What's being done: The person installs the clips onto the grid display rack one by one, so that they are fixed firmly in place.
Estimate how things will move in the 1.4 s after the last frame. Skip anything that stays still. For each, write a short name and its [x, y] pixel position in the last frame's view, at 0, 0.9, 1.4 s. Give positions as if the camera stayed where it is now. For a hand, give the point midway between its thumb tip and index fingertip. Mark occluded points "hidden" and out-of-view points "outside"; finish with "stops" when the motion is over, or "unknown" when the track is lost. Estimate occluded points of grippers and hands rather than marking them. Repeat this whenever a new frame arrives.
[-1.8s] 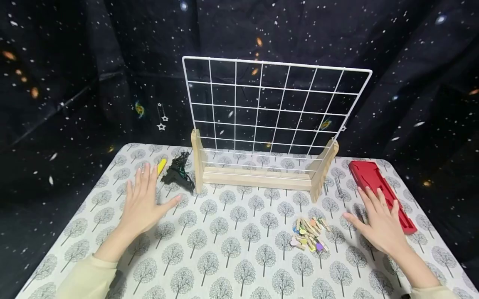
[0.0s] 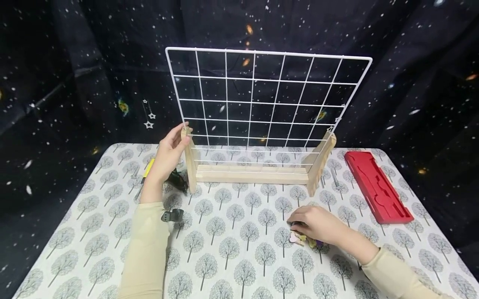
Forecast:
blue heart wooden clip: hidden [258, 146] [177, 66]
right hand: [285, 222] [253, 144] [172, 58]

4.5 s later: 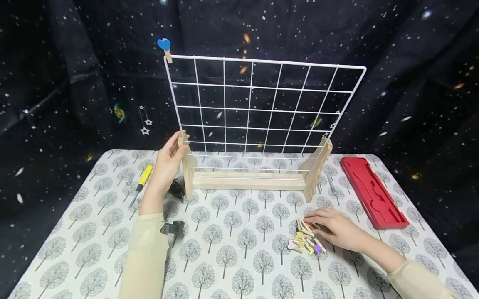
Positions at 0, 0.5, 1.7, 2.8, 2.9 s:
orange heart wooden clip: [311, 225] [311, 225] [209, 132] [181, 52] [180, 52]
right hand: [304, 223] [304, 224] [214, 124] [179, 47] [179, 46]

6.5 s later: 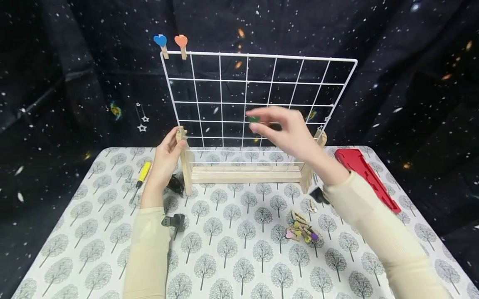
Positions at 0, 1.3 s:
green heart wooden clip: [254, 120] [197, 41]
right hand: [248, 121] [193, 41]

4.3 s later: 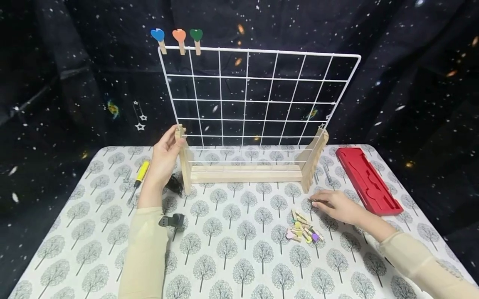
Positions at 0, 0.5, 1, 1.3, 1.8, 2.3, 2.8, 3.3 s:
white heart wooden clip: [313, 204] [305, 194] [269, 128] [240, 64] [214, 36] [216, 41] stops
right hand: [306, 201] [298, 190] [265, 124] [235, 57] [210, 27] [210, 32] [206, 34] [217, 32]

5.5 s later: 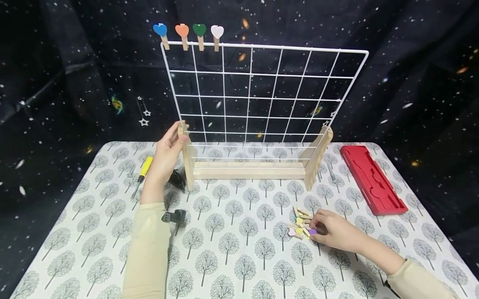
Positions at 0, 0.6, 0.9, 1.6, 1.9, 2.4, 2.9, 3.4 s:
purple heart wooden clip: [313, 231] [314, 226] [307, 211] [254, 73] [239, 32] [234, 37] stops
right hand: [306, 231] [312, 227] [302, 207] [251, 71] [237, 30] [231, 32] stops

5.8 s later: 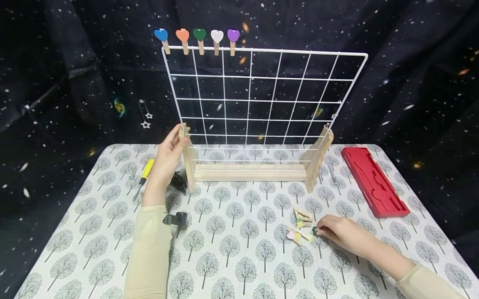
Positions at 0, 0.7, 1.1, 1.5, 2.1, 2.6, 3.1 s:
green heart wooden clip: [317, 232] [317, 236] [318, 186] [278, 91] [252, 24] [248, 36] [246, 43]
right hand: [312, 229] [311, 231] [312, 186] [282, 87] [251, 17] [248, 29] [245, 34]

